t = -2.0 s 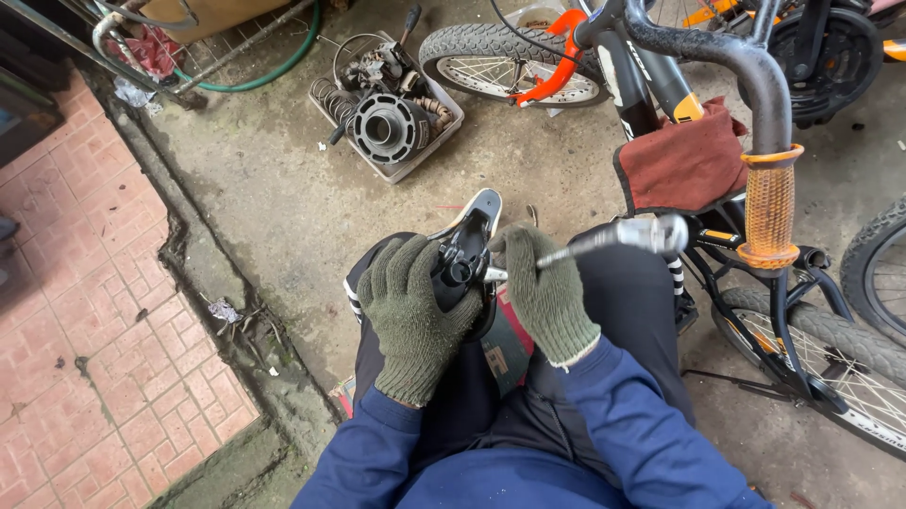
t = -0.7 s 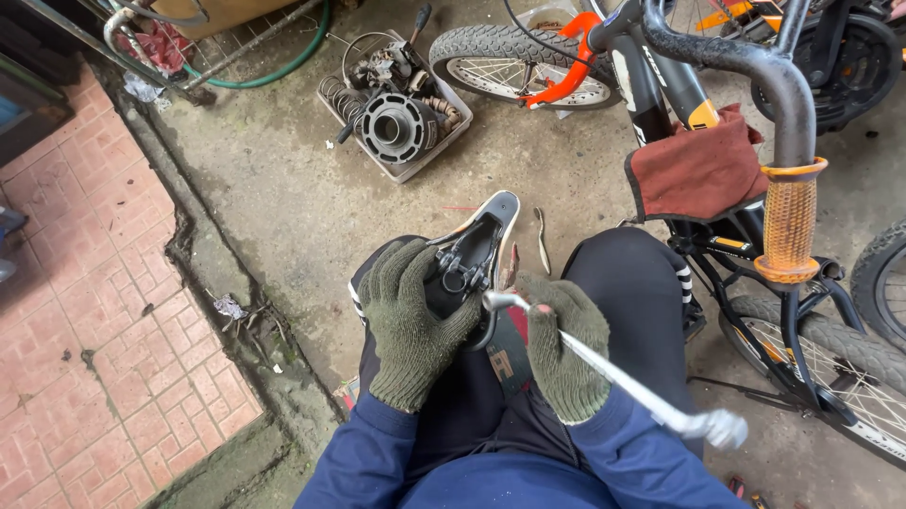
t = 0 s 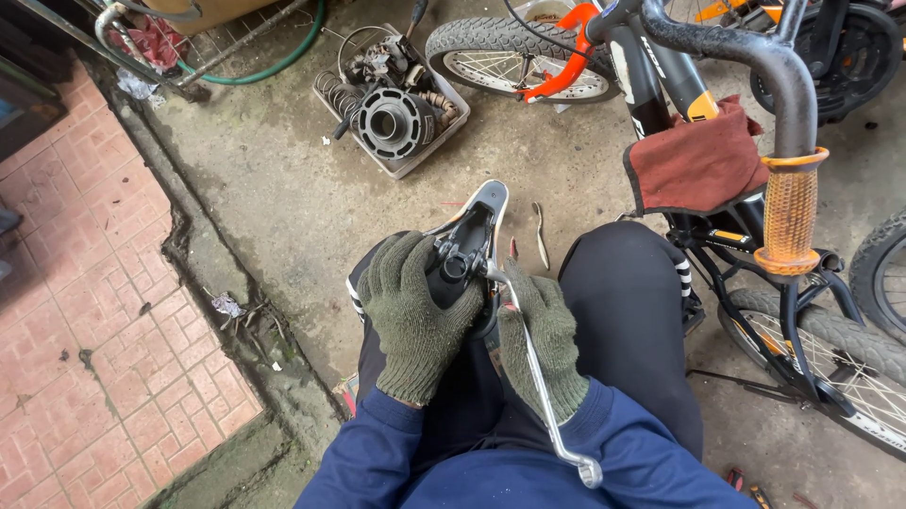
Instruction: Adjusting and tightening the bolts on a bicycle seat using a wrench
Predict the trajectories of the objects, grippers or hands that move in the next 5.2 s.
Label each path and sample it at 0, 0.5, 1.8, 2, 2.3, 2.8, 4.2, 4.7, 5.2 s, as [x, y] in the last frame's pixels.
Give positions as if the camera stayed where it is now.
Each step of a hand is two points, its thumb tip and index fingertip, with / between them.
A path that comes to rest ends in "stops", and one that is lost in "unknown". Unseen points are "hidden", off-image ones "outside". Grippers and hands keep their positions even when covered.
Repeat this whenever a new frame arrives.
silver offset ring wrench: [537, 370] [523, 368] [509, 367] [522, 370] [588, 316] [563, 244] [548, 364] [555, 356] [516, 365]
left hand: [484, 283]/[433, 239] [481, 278]/[431, 237] [485, 281]/[436, 241] [488, 279]/[439, 242] [487, 284]/[442, 244] [489, 301]/[449, 254] [479, 272]/[426, 238] [484, 276]/[435, 239] [485, 276]/[437, 236]
right hand: [503, 294]/[506, 263] [491, 303]/[499, 262] [477, 301]/[494, 258] [493, 295]/[500, 256] [520, 265]/[501, 262] [540, 229]/[512, 270] [506, 286]/[506, 273] [498, 292]/[499, 257] [484, 293]/[490, 261]

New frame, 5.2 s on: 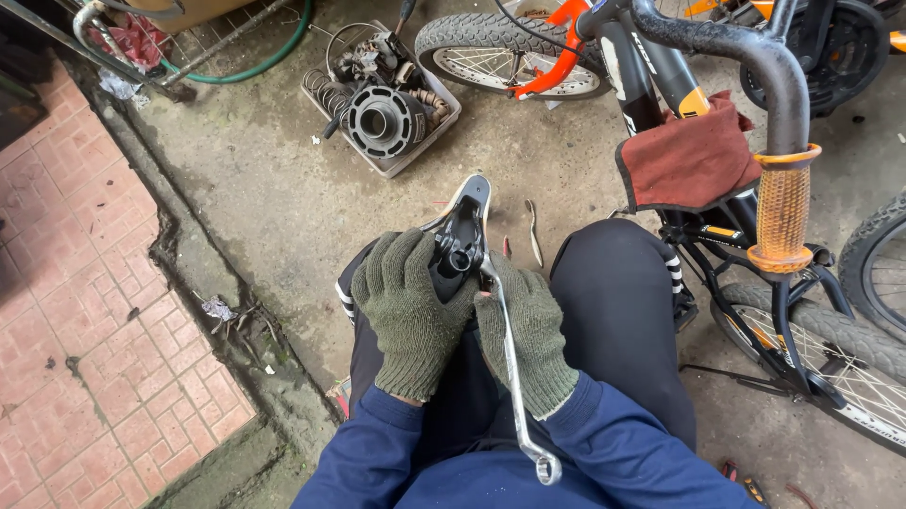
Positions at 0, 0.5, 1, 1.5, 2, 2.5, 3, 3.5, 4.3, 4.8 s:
black and white bicycle seat: [456, 253] [463, 261] [466, 272] [464, 270] [474, 278] [463, 279] [463, 279] [459, 271] [447, 273] [444, 280]
silver offset ring wrench: [512, 365] [601, 274] [570, 241] [622, 253] [537, 240] [506, 251] [497, 252] [492, 257] [461, 254] [474, 268]
left hand: [481, 275]/[432, 236] [486, 289]/[444, 242] [489, 302]/[452, 251] [484, 300]/[452, 242] [465, 287]/[479, 278] [434, 287]/[423, 228] [433, 285]/[419, 233] [445, 290]/[416, 247] [452, 323]/[431, 258] [467, 311]/[435, 257]
right hand: [480, 293]/[486, 260] [521, 241]/[496, 266] [539, 238]/[502, 272] [552, 235]/[527, 237] [498, 247]/[490, 248] [496, 268]/[498, 285] [487, 279]/[489, 268] [480, 303]/[487, 276] [457, 292]/[457, 271] [468, 276]/[464, 283]

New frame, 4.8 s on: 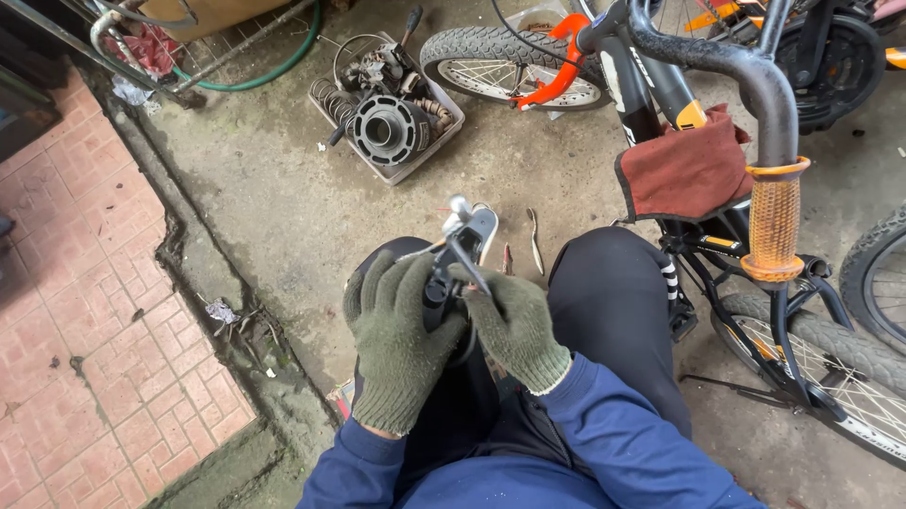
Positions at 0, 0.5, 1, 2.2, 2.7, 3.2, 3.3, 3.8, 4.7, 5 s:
black and white bicycle seat: [443, 283] [434, 267] [429, 252] [438, 244] [439, 248] [438, 252] [438, 252] [441, 254] [444, 270] [434, 277]
silver offset ring wrench: [473, 271] [607, 326] [518, 343] [491, 351] [509, 341] [537, 182] [534, 179] [528, 203] [537, 219] [527, 230]
left hand: [465, 314]/[434, 260] [457, 287]/[415, 244] [454, 273]/[407, 229] [457, 264]/[426, 223] [459, 274]/[422, 225] [458, 280]/[447, 239] [457, 281]/[447, 242] [455, 287]/[449, 248] [452, 301]/[434, 262] [428, 282]/[373, 217]
right hand: [467, 279]/[463, 287] [566, 288]/[548, 281] [491, 309]/[489, 288] [459, 334]/[448, 297] [470, 307]/[455, 276] [496, 162]/[480, 179] [493, 158]/[478, 178] [496, 190]/[475, 203] [519, 202]/[513, 221] [502, 214]/[512, 234]

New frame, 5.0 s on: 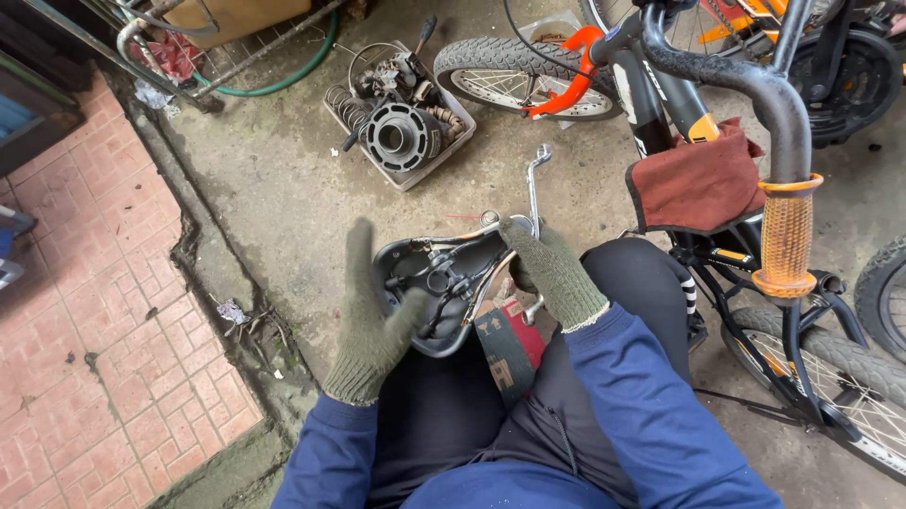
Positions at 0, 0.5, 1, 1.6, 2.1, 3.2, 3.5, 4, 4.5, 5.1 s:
black and white bicycle seat: [443, 281] [453, 258] [464, 249] [458, 221] [490, 181] [553, 210] [570, 256] [590, 241] [571, 236] [573, 240]
silver offset ring wrench: [537, 236] [565, 226] [577, 219] [577, 229] [557, 256] [629, 282] [605, 286] [628, 270] [615, 271] [618, 279]
left hand: [437, 287]/[384, 222] [463, 273]/[360, 212] [473, 257]/[378, 195] [392, 191]/[419, 182] [484, 203]/[499, 179] [540, 269]/[533, 185] [534, 311]/[565, 227] [565, 263]/[543, 177] [564, 199]/[563, 177] [583, 203]/[571, 199]
right hand: [511, 221]/[521, 240] [543, 207]/[539, 219] [560, 206]/[554, 208] [558, 220]/[546, 220] [534, 253]/[527, 254] [595, 274]/[620, 267] [582, 305]/[594, 268] [605, 283]/[599, 280] [600, 267]/[591, 276] [606, 262]/[606, 283]

